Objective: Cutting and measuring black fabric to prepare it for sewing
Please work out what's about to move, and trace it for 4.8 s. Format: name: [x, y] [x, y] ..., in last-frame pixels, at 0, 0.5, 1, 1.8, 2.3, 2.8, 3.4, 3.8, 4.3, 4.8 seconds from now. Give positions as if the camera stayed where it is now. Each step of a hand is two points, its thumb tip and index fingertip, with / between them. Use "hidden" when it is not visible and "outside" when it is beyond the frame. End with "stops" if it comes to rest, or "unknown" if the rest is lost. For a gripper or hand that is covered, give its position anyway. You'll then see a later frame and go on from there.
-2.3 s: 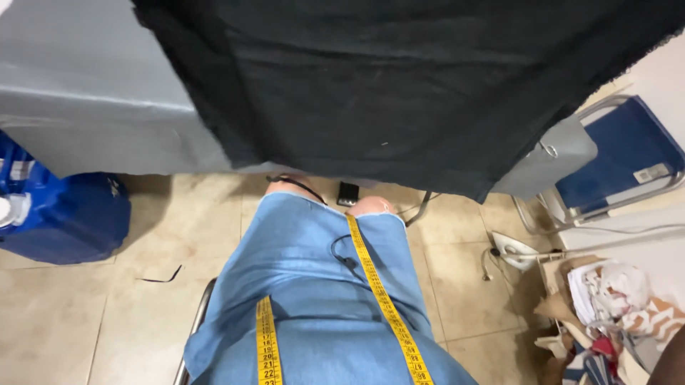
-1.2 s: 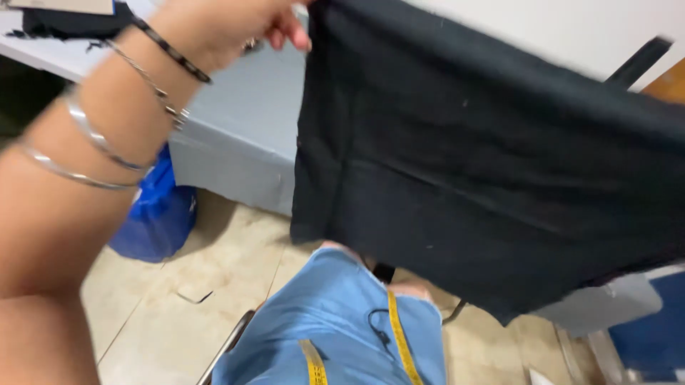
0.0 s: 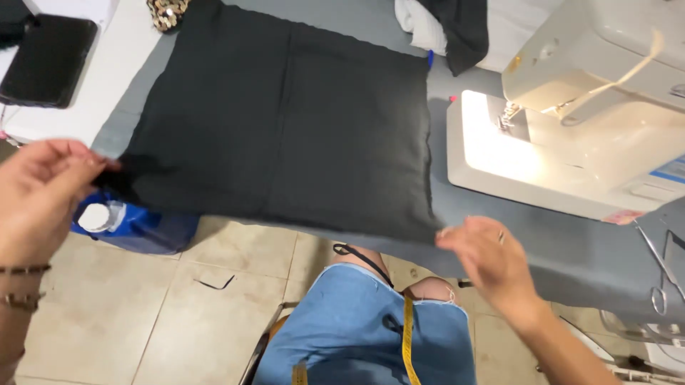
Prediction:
black fabric piece: [294, 123] [300, 143] [300, 155] [304, 150] [304, 150] [304, 150] [304, 150] [304, 150] [304, 150] [283, 165]
yellow measuring tape: [300, 374] [300, 374] [300, 374] [300, 374] [297, 373] [308, 332] [285, 348] [308, 324] [322, 313] [312, 305]
left hand: [101, 160]/[90, 154] [131, 237]/[119, 225] [150, 244]/[151, 226] [136, 239]/[123, 237] [273, 382]/[298, 371] [232, 337]/[239, 334] [216, 266]/[213, 262] [243, 268]/[246, 262] [164, 199]/[163, 189] [176, 239]/[172, 223]
right hand: [460, 242]/[444, 243] [449, 296]/[433, 293] [431, 291]/[424, 290] [388, 323]/[378, 318] outside [317, 379]/[330, 377] [281, 311]/[290, 302] [297, 312]/[294, 289] [252, 240]/[240, 233] [234, 219]/[220, 250]

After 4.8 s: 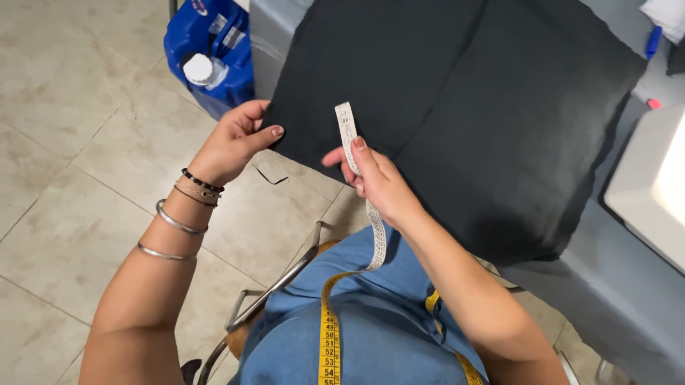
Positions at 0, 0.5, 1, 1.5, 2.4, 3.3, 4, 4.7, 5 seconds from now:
black fabric piece: [460, 102] [456, 96] [453, 99] [449, 95] [438, 101] [437, 97] [438, 100] [438, 103] [432, 103]
yellow measuring tape: [378, 246] [343, 215] [310, 225] [332, 235] [318, 211] [283, 260] [307, 246] [296, 250] [304, 248]
left hand: [289, 128]/[290, 110] [278, 140]/[286, 105] [266, 151]/[280, 108] [263, 133]/[280, 105] [291, 138]/[293, 113] [285, 140]/[295, 116] [265, 125]/[265, 108] [256, 135]/[257, 121] [285, 149]/[286, 128]
right hand: [361, 135]/[328, 159] [323, 134]/[318, 137] [336, 121]/[336, 113] [310, 149]/[306, 137] [289, 121]/[295, 121] [320, 155]/[316, 171] [317, 157]/[328, 176] stops

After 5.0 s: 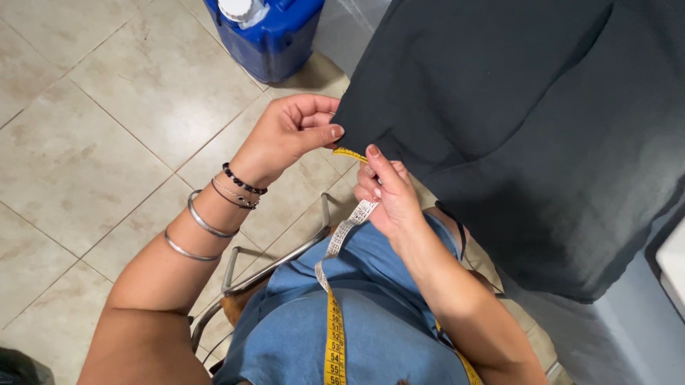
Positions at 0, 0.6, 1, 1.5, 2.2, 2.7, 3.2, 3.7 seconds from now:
black fabric piece: [535, 123] [533, 121] [536, 121] [544, 124] [532, 125] [523, 129] [485, 133] [455, 137]
yellow measuring tape: [336, 242] [331, 242] [332, 242] [344, 228] [342, 222] [414, 212] [446, 272] [405, 235]
left hand: [341, 132]/[344, 105] [328, 139]/[343, 107] [341, 113]/[355, 102] [345, 128]/[356, 103] [339, 118]/[341, 104] [319, 109]/[323, 97] [307, 103]/[312, 89] [296, 107]/[293, 97]
right hand: [368, 147]/[377, 173] [367, 150]/[372, 172] [367, 149]/[369, 170] [370, 142]/[367, 123] [368, 143]/[371, 127] [454, 263]/[442, 258] [538, 373]/outside [424, 271]/[426, 275]

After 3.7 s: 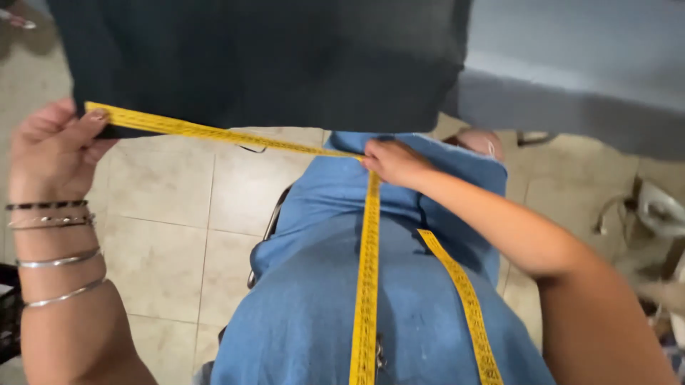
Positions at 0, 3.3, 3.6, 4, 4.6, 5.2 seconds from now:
black fabric piece: [268, 32] hidden [276, 11] [255, 23] [245, 16] [248, 30]
yellow measuring tape: [300, 148] [292, 146] [294, 144] [291, 143] [280, 130] [279, 142]
right hand: [362, 164]/[371, 167] [448, 170]/[464, 172] [461, 168]/[473, 171] [458, 169]/[475, 170] [420, 143]/[440, 142] [424, 155]/[438, 166]

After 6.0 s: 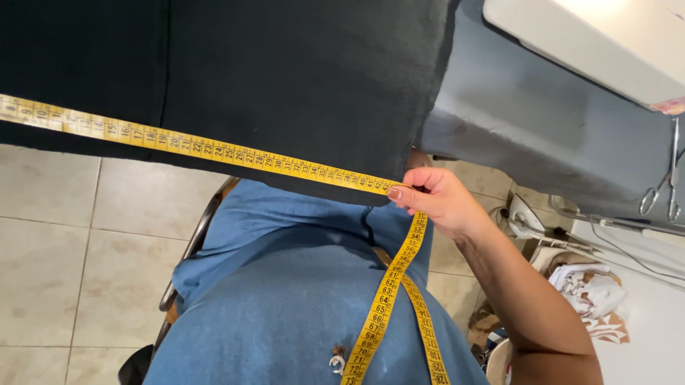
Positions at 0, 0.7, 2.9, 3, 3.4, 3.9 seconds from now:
black fabric piece: [225, 48] outside outside outside outside outside
yellow measuring tape: [257, 159] [252, 156] [223, 149] [226, 155] [231, 168] [361, 107]
right hand: [392, 195]/[400, 196] [402, 190]/[410, 197] [385, 203]/[384, 203] [382, 213]/[379, 216] [370, 226]/[358, 221] [477, 129]/[465, 123]

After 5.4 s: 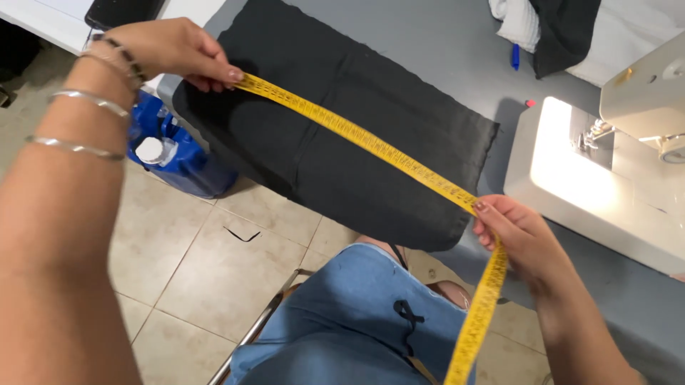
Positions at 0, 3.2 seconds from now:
yellow measuring tape: [380, 148] [382, 130]
left hand: [233, 83]/[233, 89] [278, 110]/[281, 70]
right hand: [477, 209]/[467, 222] [497, 194]/[484, 186]

